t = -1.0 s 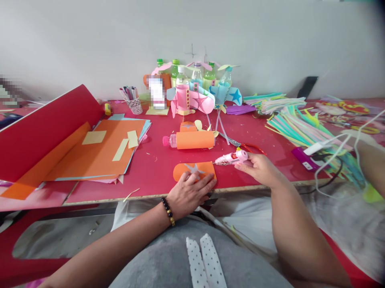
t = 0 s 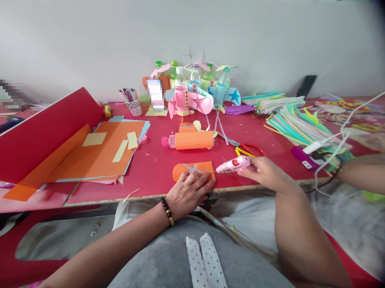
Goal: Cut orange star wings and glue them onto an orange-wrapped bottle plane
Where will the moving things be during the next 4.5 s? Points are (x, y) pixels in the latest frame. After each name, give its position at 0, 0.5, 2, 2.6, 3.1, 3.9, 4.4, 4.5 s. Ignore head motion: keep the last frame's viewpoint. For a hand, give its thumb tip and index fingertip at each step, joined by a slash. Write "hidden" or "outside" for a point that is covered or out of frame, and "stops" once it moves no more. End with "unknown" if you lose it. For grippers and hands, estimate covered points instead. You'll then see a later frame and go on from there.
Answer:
right hand: (238, 172)/(236, 169) (239, 175)/(238, 173) (236, 164)/(234, 159) (233, 165)/(230, 159) (237, 172)/(238, 171) (234, 164)/(231, 158) (241, 174)/(239, 173) (243, 174)/(242, 173)

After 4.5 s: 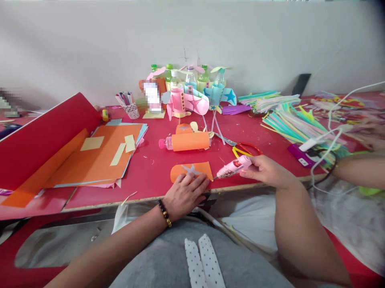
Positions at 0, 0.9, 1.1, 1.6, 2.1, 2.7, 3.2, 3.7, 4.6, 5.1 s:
pink hot glue gun: (238, 165) (254, 145) (254, 146) (254, 147) (257, 148) stops
orange paper wing with star: (191, 170) (184, 176) (183, 176) (180, 177) (188, 170) (191, 157) (195, 167) (195, 167) (193, 163) (192, 161)
left hand: (205, 196)/(209, 181) (200, 193)/(201, 189) (199, 192)/(201, 190) (193, 194)/(195, 195) (175, 171)/(172, 173) (167, 140)/(168, 141) (173, 153)/(175, 140) (172, 152)/(175, 138) (178, 149)/(177, 138) (178, 148)/(177, 138)
right hand: (239, 173)/(238, 172) (256, 144)/(258, 152) (255, 145)/(258, 153) (262, 142)/(264, 145) (202, 172)/(203, 166) (197, 150)/(201, 153) (201, 159)/(204, 160) (200, 157)/(204, 159) (198, 150)/(201, 153) (196, 148)/(199, 152)

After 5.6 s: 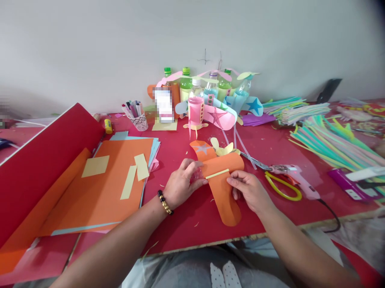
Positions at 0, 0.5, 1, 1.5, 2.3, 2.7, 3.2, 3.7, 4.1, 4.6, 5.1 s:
orange paper wing with star: (224, 198) (224, 198) (246, 187) (258, 185) (239, 152) (208, 146) (234, 141) (267, 140) (264, 141) (218, 149) (216, 149)
orange-wrapped plastic bottle: (218, 165) (218, 164) (217, 167) (217, 169) (201, 186) (215, 183) (219, 175) (222, 176) (221, 173) (211, 172) (211, 174)
left hand: (206, 180)/(203, 166) (206, 180)/(202, 166) (205, 179)/(201, 166) (206, 180)/(200, 165) (213, 191)/(207, 188) (200, 174)/(195, 178) (209, 178)/(201, 163) (200, 185)/(206, 173) (202, 185)/(206, 172) (203, 178)/(201, 164) (203, 178)/(201, 163)
right hand: (227, 179)/(229, 183) (228, 178)/(230, 183) (254, 188)/(256, 190) (251, 195)/(250, 205) (208, 177)/(204, 185) (235, 165)/(237, 160) (245, 161)/(246, 162) (265, 161)/(259, 158) (264, 163)/(261, 156) (227, 168)/(228, 163) (224, 164)/(227, 160)

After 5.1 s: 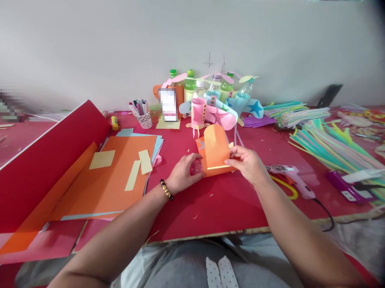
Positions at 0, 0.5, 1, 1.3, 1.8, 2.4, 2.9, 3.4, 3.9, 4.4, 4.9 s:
orange paper wing with star: (217, 146) (215, 147) (213, 146) (212, 152) (212, 151) (212, 152) (213, 154) (227, 198) (225, 197) (229, 200) (232, 199)
orange-wrapped plastic bottle: (211, 170) (216, 171) (216, 171) (217, 170) (217, 170) (216, 171) (217, 172) (218, 165) stops
left hand: (203, 173)/(202, 160) (211, 171)/(203, 161) (211, 170)/(203, 160) (211, 170)/(202, 160) (211, 170)/(203, 160) (211, 169)/(204, 161) (210, 173)/(204, 161) (206, 177)/(205, 164) (205, 179)/(207, 165) (207, 178)/(208, 164) (208, 177)/(208, 164)
right hand: (224, 161)/(226, 158) (223, 161)/(226, 157) (225, 162)/(226, 154) (229, 162)/(229, 161) (227, 163)/(230, 164) (225, 164)/(230, 165) (226, 168)/(228, 169) (237, 171)/(230, 177) (231, 173)/(230, 172) (235, 171)/(232, 174) (233, 170)/(231, 173)

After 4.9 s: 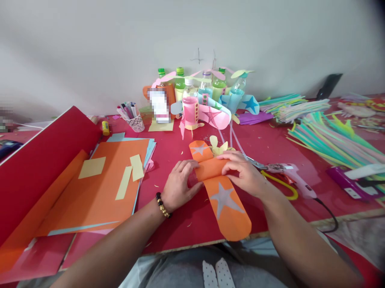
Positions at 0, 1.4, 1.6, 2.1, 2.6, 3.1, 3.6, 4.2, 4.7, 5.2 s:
orange paper wing with star: (226, 205) (231, 202) (223, 202) (177, 185) (164, 175) (163, 177) (166, 176) stops
orange-wrapped plastic bottle: (210, 168) (209, 168) (210, 169) (203, 180) (193, 181) stops
left hand: (201, 181)/(200, 168) (204, 179)/(201, 167) (204, 184)/(200, 167) (177, 163)/(183, 153) (173, 185)/(175, 178) (177, 202)/(179, 183) (175, 188)/(184, 171) (180, 180)/(185, 181) (180, 180)/(185, 180) (182, 184)/(188, 181)
right hand: (228, 172)/(225, 177) (226, 171)/(224, 177) (229, 174)/(223, 172) (224, 200)/(218, 183) (220, 183)/(216, 174) (213, 183)/(209, 164) (217, 179)/(204, 168) (216, 184)/(199, 177) stops

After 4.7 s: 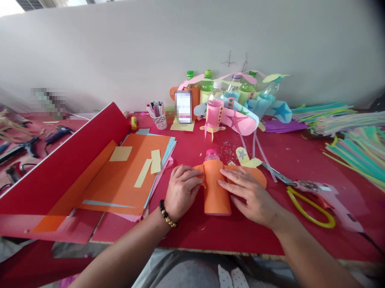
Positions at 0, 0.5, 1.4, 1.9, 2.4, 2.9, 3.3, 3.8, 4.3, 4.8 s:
left hand: (199, 181)/(204, 182) (201, 186)/(207, 183) (201, 188)/(209, 184) (204, 188)/(207, 171) (204, 187)/(208, 171) (202, 185)/(207, 171) (202, 185)/(207, 172) (202, 185)/(207, 172) (202, 186)/(205, 167) (204, 187)/(209, 171)
right hand: (235, 191)/(218, 183) (234, 192)/(217, 182) (235, 191)/(218, 182) (232, 185)/(227, 165) (223, 191)/(223, 168) (222, 193)/(224, 167) (221, 193)/(223, 168) (220, 193)/(222, 167) (224, 191)/(224, 166) (221, 195)/(221, 169)

